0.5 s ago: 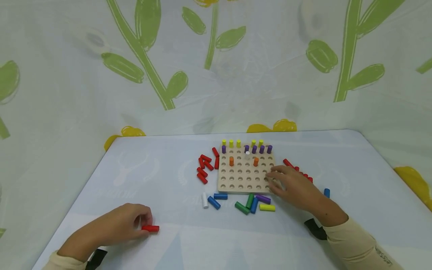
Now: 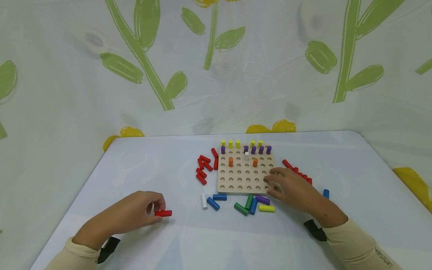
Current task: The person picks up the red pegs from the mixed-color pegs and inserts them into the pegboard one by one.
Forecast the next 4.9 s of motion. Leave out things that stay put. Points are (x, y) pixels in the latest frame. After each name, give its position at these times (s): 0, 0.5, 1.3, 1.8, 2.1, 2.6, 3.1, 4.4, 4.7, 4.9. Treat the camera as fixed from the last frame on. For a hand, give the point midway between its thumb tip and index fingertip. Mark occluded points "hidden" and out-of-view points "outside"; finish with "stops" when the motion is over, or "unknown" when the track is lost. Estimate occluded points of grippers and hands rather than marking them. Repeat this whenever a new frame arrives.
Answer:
red peg: (163, 214) (185, 192) (215, 169) (222, 169) (220, 169) (221, 174) stops
left hand: (160, 219) (188, 194) (217, 173) (224, 172) (223, 172) (221, 172) (223, 174) stops

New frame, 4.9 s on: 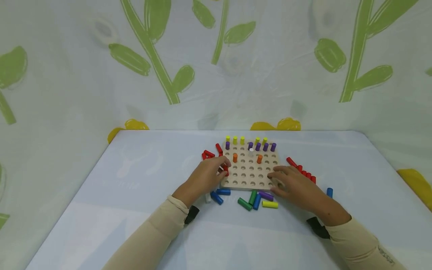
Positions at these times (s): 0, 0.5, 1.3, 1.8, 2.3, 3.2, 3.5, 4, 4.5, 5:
left hand: (228, 172) (227, 170) (205, 166) (202, 171) (203, 173) (204, 174) (205, 174) (208, 175) stops

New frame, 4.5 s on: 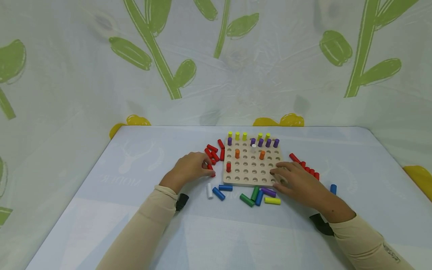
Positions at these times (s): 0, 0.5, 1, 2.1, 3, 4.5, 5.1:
red peg: (211, 171) (212, 170) (213, 167) (220, 165) (224, 170) (228, 174) (228, 176)
left hand: (211, 171) (213, 171) (215, 172) (222, 165) (226, 173) (229, 178) (220, 168)

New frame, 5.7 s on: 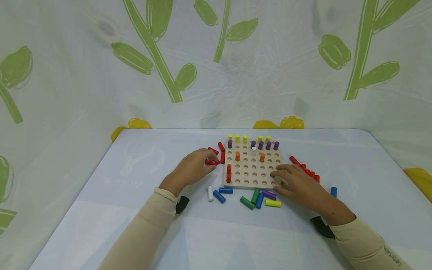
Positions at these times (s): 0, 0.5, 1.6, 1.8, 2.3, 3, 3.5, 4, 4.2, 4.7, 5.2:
red peg: (211, 163) (211, 163) (209, 166) (209, 169) (209, 169) (214, 163) (216, 160) (219, 158) (221, 157) (229, 158) (234, 163)
left hand: (215, 166) (215, 166) (212, 169) (212, 170) (212, 172) (215, 166) (218, 164) (220, 161) (223, 160) (230, 159) (235, 164)

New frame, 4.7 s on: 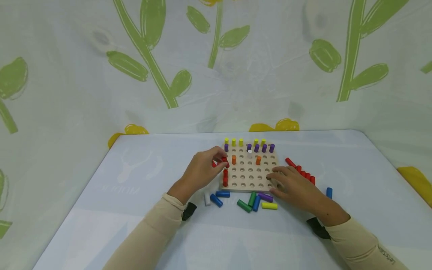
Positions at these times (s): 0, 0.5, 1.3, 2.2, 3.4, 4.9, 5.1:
red peg: (225, 162) (230, 166) (233, 172) stops
left hand: (226, 162) (231, 167) (233, 172) (234, 173) (234, 174) (210, 157) (207, 158)

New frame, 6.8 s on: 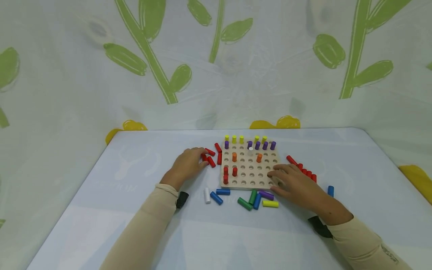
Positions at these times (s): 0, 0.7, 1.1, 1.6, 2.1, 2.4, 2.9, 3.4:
red peg: (205, 157) (205, 158) (205, 158) (206, 157) (208, 153) (210, 153) (215, 153) (221, 158)
left hand: (206, 160) (206, 160) (206, 160) (207, 159) (209, 155) (211, 154) (216, 155) (222, 158)

